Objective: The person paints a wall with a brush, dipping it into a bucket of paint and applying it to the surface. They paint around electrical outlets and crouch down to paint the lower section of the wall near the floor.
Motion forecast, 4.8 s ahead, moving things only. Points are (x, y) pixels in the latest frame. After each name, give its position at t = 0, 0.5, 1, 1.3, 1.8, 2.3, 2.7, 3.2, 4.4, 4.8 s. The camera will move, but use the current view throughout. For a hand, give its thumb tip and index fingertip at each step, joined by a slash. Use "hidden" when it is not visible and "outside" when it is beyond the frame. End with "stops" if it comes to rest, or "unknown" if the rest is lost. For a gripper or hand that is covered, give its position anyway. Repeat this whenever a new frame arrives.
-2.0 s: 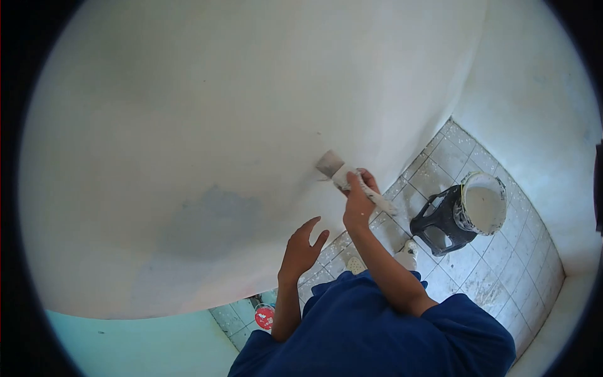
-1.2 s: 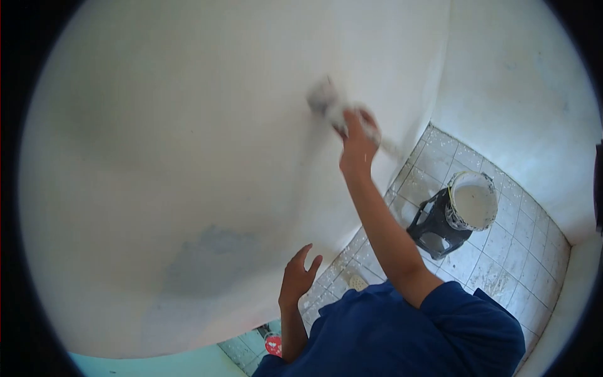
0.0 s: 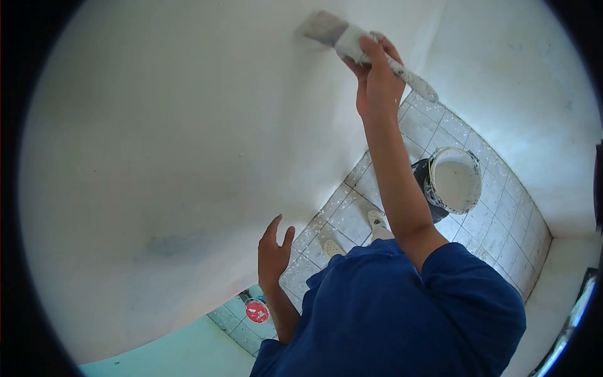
white paintbrush: (364, 49) (436, 191) (469, 183) (457, 182) (458, 183) (477, 182) (460, 149) (358, 172) (337, 198) (342, 171)
left hand: (293, 229)/(280, 215) (361, 215)/(351, 199) (443, 200)/(440, 183) (443, 205)/(440, 187) (441, 206)/(440, 187) (437, 197)/(435, 180) (387, 192)/(376, 183) (324, 207)/(320, 202) (314, 230)/(311, 225) (313, 232)/(310, 227)
right hand: (359, 52)/(366, 45) (437, 186)/(439, 183) (465, 180)/(468, 176) (452, 182)/(453, 177) (455, 180)/(455, 178) (480, 181)/(477, 178) (469, 149)/(462, 144) (355, 169)/(359, 164) (337, 193)/(341, 191) (343, 169)/(346, 161)

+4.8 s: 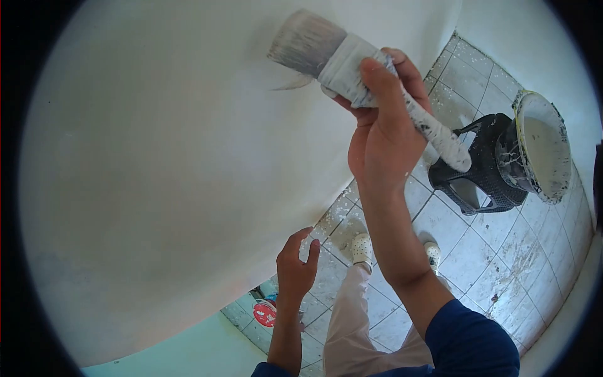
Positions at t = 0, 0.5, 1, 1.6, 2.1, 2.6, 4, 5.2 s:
white paintbrush: (367, 80) (347, 155) (341, 181) (359, 134) (375, 142) (378, 168) (373, 173) (372, 154)
left hand: (316, 241)/(310, 230) (315, 242)/(313, 235) (307, 237)/(306, 229) (336, 220)/(333, 212) (352, 193)/(348, 189) (359, 205)/(356, 209) (366, 209)/(358, 213) (365, 201)/(354, 205)
right hand: (369, 69)/(377, 53) (341, 147)/(347, 141) (340, 176)/(345, 172) (359, 128)/(364, 124) (374, 135)/(378, 128) (374, 164)/(377, 162) (372, 170)/(373, 167) (369, 153)/(372, 148)

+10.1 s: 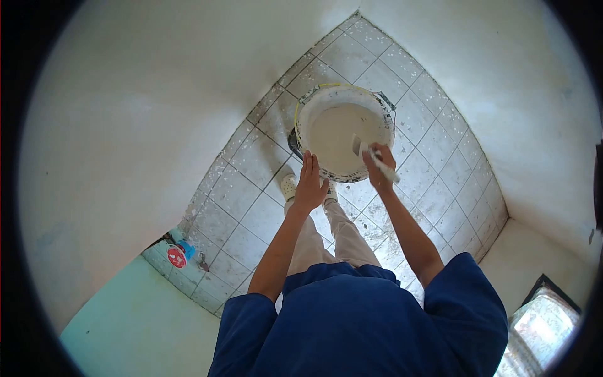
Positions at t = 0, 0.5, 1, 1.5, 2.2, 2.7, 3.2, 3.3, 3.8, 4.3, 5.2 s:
white paintbrush: (373, 156) (383, 167) (313, 163) (125, 280) (69, 261) (79, 250) (86, 243) (81, 246) (75, 237) (81, 242) (56, 260)
left hand: (326, 180)/(312, 156) (324, 184)/(310, 167) (198, 310)/(194, 301) (146, 325)/(142, 315) (85, 282)/(84, 272) (84, 280)/(83, 269) (88, 281)/(87, 269) (88, 281)/(88, 270) (90, 286)/(89, 272) (89, 287)/(88, 273) (87, 289)/(86, 276)
right hand: (365, 155)/(370, 148) (378, 159)/(382, 155) (320, 156)/(315, 144) (118, 281)/(119, 269) (65, 259)/(64, 252) (75, 246)/(75, 241) (81, 238)/(82, 233) (77, 244)/(78, 238) (72, 237)/(73, 230) (75, 238)/(76, 232) (53, 261)/(53, 254)

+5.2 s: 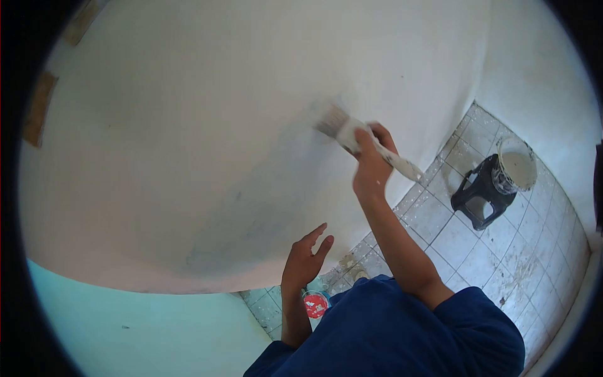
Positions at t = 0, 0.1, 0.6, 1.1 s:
white paintbrush: (363, 139) (370, 156) (340, 156) (321, 187)
left hand: (332, 239)/(324, 227) (329, 238)/(321, 226) (322, 247)/(315, 236) (303, 261)/(299, 249)
right hand: (363, 134)/(368, 129) (368, 141)/(373, 137) (340, 147)/(349, 139) (318, 183)/(328, 175)

